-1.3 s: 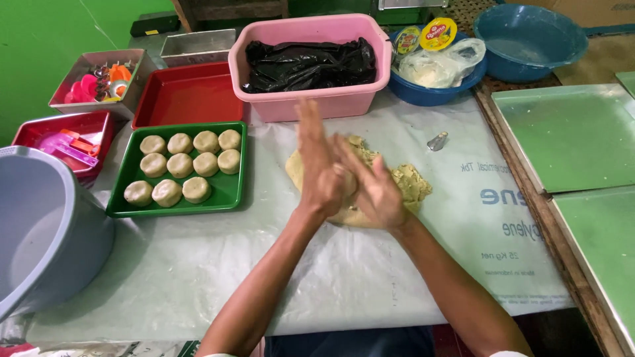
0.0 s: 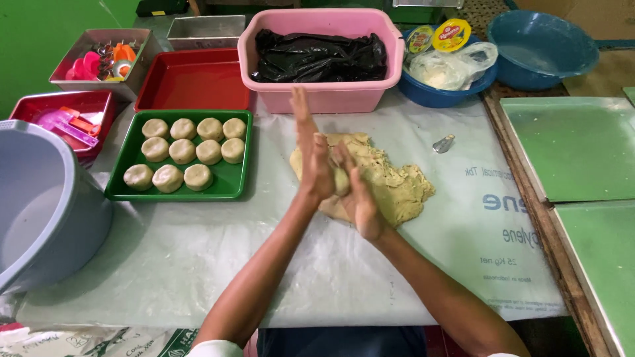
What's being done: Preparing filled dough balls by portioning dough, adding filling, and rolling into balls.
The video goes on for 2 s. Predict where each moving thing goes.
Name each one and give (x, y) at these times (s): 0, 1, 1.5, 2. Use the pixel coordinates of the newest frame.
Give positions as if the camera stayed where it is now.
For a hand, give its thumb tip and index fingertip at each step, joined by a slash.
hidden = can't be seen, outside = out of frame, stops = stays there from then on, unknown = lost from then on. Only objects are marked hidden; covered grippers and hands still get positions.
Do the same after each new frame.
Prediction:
small dough ball: (340, 179) (351, 182) (369, 163) (352, 156)
left hand: (320, 142)/(304, 91) (341, 150)/(318, 103) (384, 165)/(352, 122) (359, 158)/(331, 117)
right hand: (357, 167)/(342, 139) (380, 154)/(353, 119) (411, 136)/(402, 114) (341, 172)/(351, 136)

